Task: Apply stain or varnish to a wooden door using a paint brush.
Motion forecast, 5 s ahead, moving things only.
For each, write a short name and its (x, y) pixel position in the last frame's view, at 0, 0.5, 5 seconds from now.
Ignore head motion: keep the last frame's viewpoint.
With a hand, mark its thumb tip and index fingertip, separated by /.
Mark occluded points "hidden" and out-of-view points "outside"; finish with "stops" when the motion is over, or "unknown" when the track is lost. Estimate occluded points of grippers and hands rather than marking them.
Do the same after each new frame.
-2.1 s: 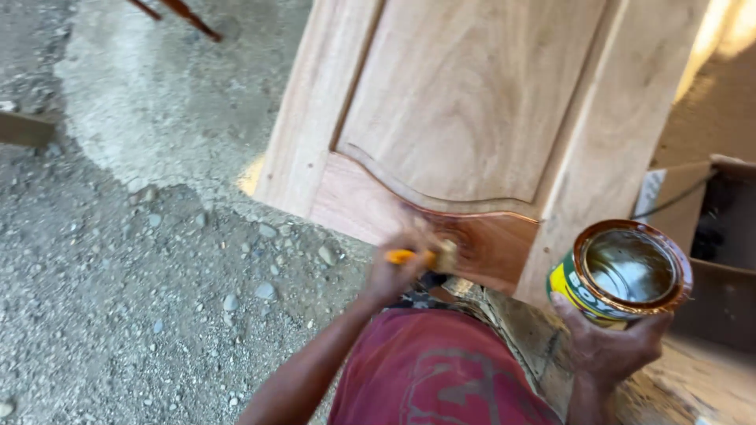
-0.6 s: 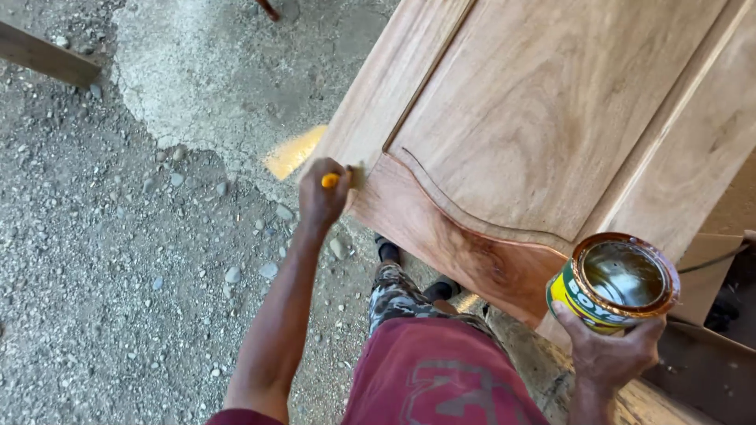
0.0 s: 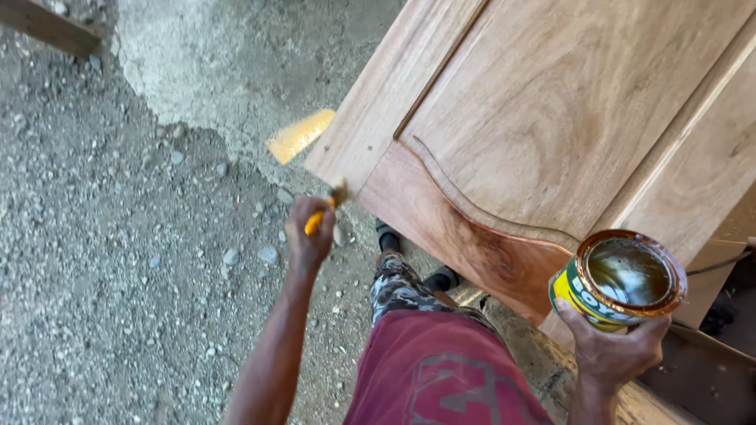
yellow-handled paint brush: (327, 207) (356, 243) (521, 207)
open green and yellow varnish can: (617, 283) (609, 290) (602, 296)
left hand: (334, 215)/(333, 215) (361, 247)/(360, 248) (520, 215)/(522, 208)
right hand: (565, 301)/(639, 302) (559, 305)/(639, 298) (547, 291)/(613, 305)

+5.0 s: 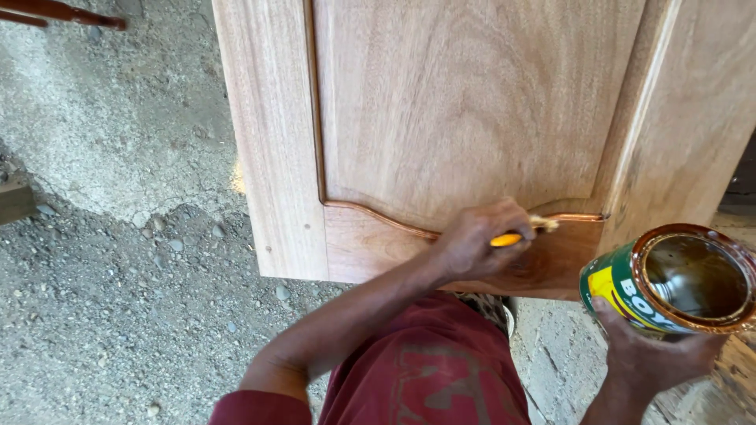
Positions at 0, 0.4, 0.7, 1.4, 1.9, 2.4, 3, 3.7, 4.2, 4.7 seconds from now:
yellow-handled paint brush: (524, 233) (475, 225) (469, 219) (541, 223) (531, 223) (506, 214) (564, 204) (558, 197) (444, 229) (534, 222)
open green and yellow varnish can: (669, 284) (651, 305) (649, 317) (642, 343) (647, 354) (642, 355) (647, 362) (644, 366) (639, 355) (640, 358)
left hand: (527, 242)/(526, 235) (477, 227)/(474, 224) (488, 221)/(487, 209) (554, 225)/(551, 219) (542, 221)/(540, 218) (515, 211)/(516, 211) (579, 204)/(576, 198) (575, 187)/(568, 192) (448, 231)/(447, 231) (529, 230)/(524, 227)
right hand: (597, 296)/(687, 292) (585, 319)/(677, 309) (578, 329)/(669, 327) (569, 345)/(666, 356) (574, 354)/(670, 365) (568, 357)/(668, 372) (576, 360)/(674, 374) (571, 365)/(672, 376) (570, 358)/(663, 366) (566, 360)/(662, 366)

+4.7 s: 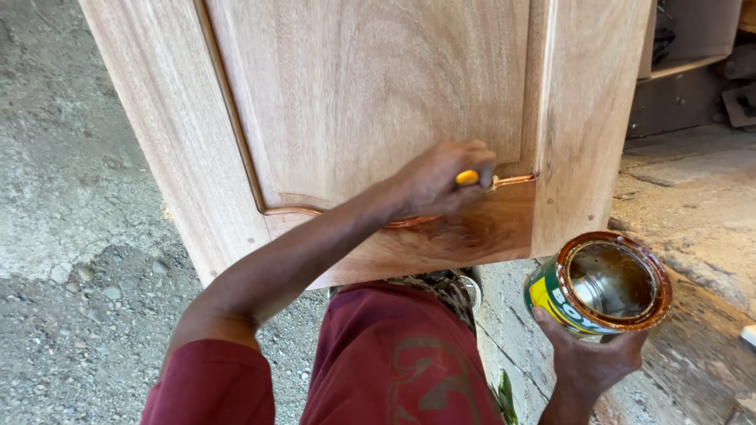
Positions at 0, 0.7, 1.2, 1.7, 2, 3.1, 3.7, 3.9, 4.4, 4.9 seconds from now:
yellow-handled paint brush: (478, 181) (459, 191) (349, 189) (344, 184) (349, 194) (513, 156) (557, 183) (563, 112) (426, 247) (360, 247)
open green and yellow varnish can: (598, 287) (599, 288) (609, 289) (603, 284) (599, 280) (613, 314) (628, 321) (627, 315) (614, 261) (588, 261)
left hand: (476, 190)/(471, 188) (463, 193)/(462, 189) (363, 188)/(367, 191) (360, 195)/(354, 191) (362, 191)/(361, 195) (528, 150)/(528, 154) (566, 167)/(569, 168) (568, 107)/(572, 99) (419, 260)/(421, 251) (359, 266)/(372, 250)
right hand: (535, 304)/(618, 290) (535, 303)/(624, 288) (545, 385)/(650, 374) unknown

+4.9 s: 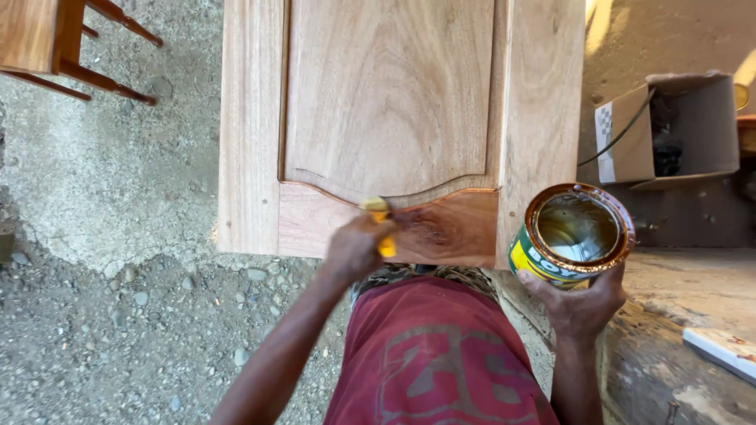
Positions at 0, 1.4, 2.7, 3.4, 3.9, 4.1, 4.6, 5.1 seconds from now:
yellow-handled paint brush: (382, 226) (345, 206) (312, 182) (331, 192) (281, 147) (279, 138) (354, 166) (379, 202)
open green and yellow varnish can: (571, 237) (565, 228) (452, 250) (443, 244) (468, 245) (478, 235) (519, 196) (537, 177)
left hand: (379, 242)/(391, 229) (350, 218)/(352, 211) (316, 208)/(322, 193) (325, 206)/(331, 198) (290, 153)/(289, 147) (286, 140)/(283, 135) (355, 167)/(359, 162) (380, 211)/(386, 193)
right hand: (524, 266)/(596, 235) (527, 261)/(591, 226) (409, 270)/(470, 255) (401, 267)/(463, 250) (425, 267)/(486, 253) (434, 259)/(496, 245) (482, 232)/(552, 193) (503, 213)/(568, 166)

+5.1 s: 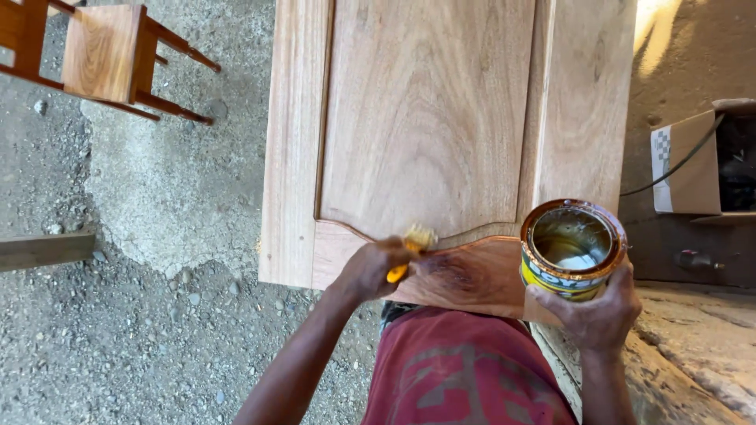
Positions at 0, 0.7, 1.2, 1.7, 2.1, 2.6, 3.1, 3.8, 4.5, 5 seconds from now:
yellow-handled paint brush: (409, 254) (435, 199) (461, 117) (485, 209) (504, 183) (484, 124) (391, 178) (500, 244) (429, 261) (420, 257)
open green and yellow varnish can: (572, 250) (582, 246) (590, 255) (589, 258) (587, 263) (596, 261) (594, 254) (588, 260) (578, 267) (579, 272)
left hand: (409, 262)/(416, 246) (438, 211)/(441, 200) (465, 137)/(467, 129) (497, 213)/(489, 214) (502, 196)/(511, 189) (499, 138)/(494, 136) (402, 188)/(400, 187) (501, 279)/(503, 256) (431, 272)/(433, 263) (419, 270)/(424, 261)
right hand: (534, 282)/(605, 244) (538, 277)/(614, 250) (545, 281)/(618, 260) (545, 283)/(626, 261) (542, 289)/(618, 269) (548, 286)/(626, 267) (549, 285)/(626, 259) (546, 288)/(616, 270) (537, 299)/(610, 271) (536, 301)/(604, 284)

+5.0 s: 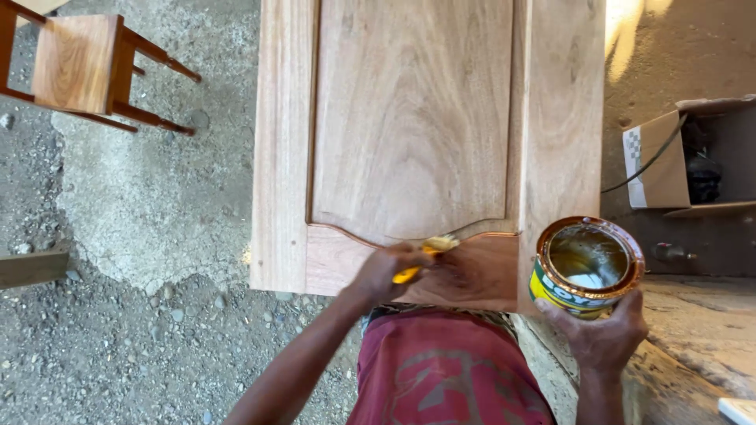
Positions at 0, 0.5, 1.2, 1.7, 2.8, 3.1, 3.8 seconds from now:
yellow-handled paint brush: (425, 259) (305, 228) (307, 173) (287, 139) (349, 164) (353, 48) (327, 107)
open green and yellow varnish can: (585, 267) (527, 254) (421, 280) (340, 311) (310, 282) (301, 266) (263, 194)
left hand: (425, 272)/(430, 262) (312, 244)/(312, 231) (308, 183)/(313, 177) (281, 152)/(292, 143) (347, 171)/(356, 157) (358, 47)/(360, 51) (331, 100)/(339, 102)
right hand: (543, 297)/(610, 278) (480, 280)/(544, 272) (382, 284)/(440, 281) (308, 294)/(345, 322) (280, 257)/(314, 300) (274, 239)/(297, 280) (246, 163)/(270, 207)

